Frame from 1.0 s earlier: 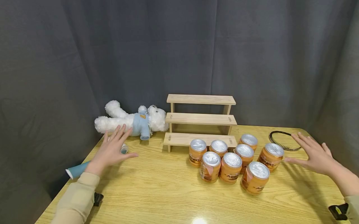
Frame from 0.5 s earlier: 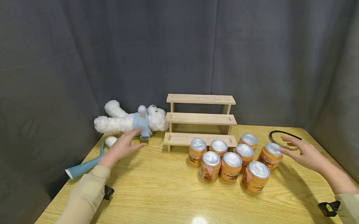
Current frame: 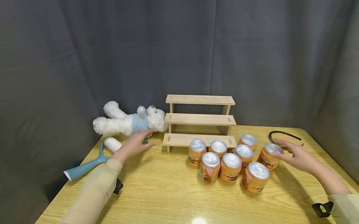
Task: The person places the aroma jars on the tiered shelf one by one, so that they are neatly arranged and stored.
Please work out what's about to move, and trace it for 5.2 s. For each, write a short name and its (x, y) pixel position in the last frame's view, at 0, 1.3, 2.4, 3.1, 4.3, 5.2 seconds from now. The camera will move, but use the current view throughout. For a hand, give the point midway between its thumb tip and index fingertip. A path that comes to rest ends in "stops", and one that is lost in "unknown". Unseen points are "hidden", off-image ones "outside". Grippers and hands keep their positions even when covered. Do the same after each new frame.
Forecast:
orange aroma jar with silver lid: (270, 157) (269, 157) (267, 156) (272, 154) (247, 112) (211, 96)
left hand: (157, 135) (168, 137) unknown
right hand: (268, 146) (268, 148) (264, 149) (268, 146) (248, 104) (212, 89)

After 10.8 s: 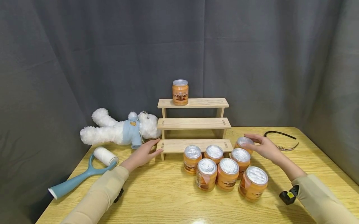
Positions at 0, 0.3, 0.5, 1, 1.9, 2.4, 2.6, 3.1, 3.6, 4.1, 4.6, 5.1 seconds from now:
orange aroma jar with silver lid: (244, 146) (247, 147) (250, 148) (250, 148) (251, 149) (253, 147) (255, 141) (251, 125) (241, 115) (229, 104) (218, 98) (213, 95)
right hand: (241, 138) (244, 138) (246, 139) (248, 140) (247, 142) (249, 140) (252, 133) (250, 116) (240, 105) (228, 94) (218, 89) (213, 86)

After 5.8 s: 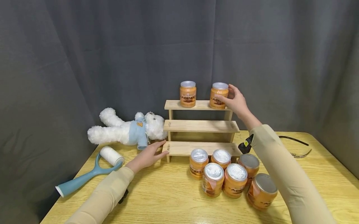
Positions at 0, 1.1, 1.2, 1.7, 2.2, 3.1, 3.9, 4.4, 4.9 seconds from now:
right hand: (221, 91) (218, 97) (218, 97) (217, 97) (217, 101) (231, 111) (242, 141) (249, 161) (254, 173)

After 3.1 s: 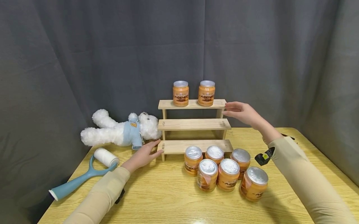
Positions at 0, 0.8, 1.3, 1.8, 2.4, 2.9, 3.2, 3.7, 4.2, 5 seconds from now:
orange aroma jar with silver lid: (254, 184) (254, 184) (254, 184) (253, 183) (256, 179) (257, 178) (257, 178) (259, 176) (262, 166) (240, 147)
right hand: (223, 109) (233, 137) (240, 156) (246, 167) (249, 167) (252, 167) (253, 167) (255, 166) (259, 155) (238, 137)

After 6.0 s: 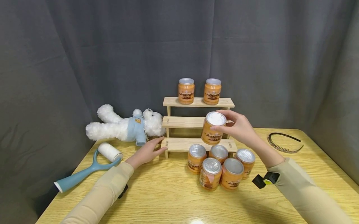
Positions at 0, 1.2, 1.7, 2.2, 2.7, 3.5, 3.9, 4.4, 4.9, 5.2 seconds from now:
orange aroma jar with silver lid: (213, 128) (185, 116) (181, 115) (178, 113) stops
right hand: (213, 120) (184, 109) (180, 107) (178, 105) (178, 105) (179, 106) (180, 107) (188, 113) (204, 122) (214, 128)

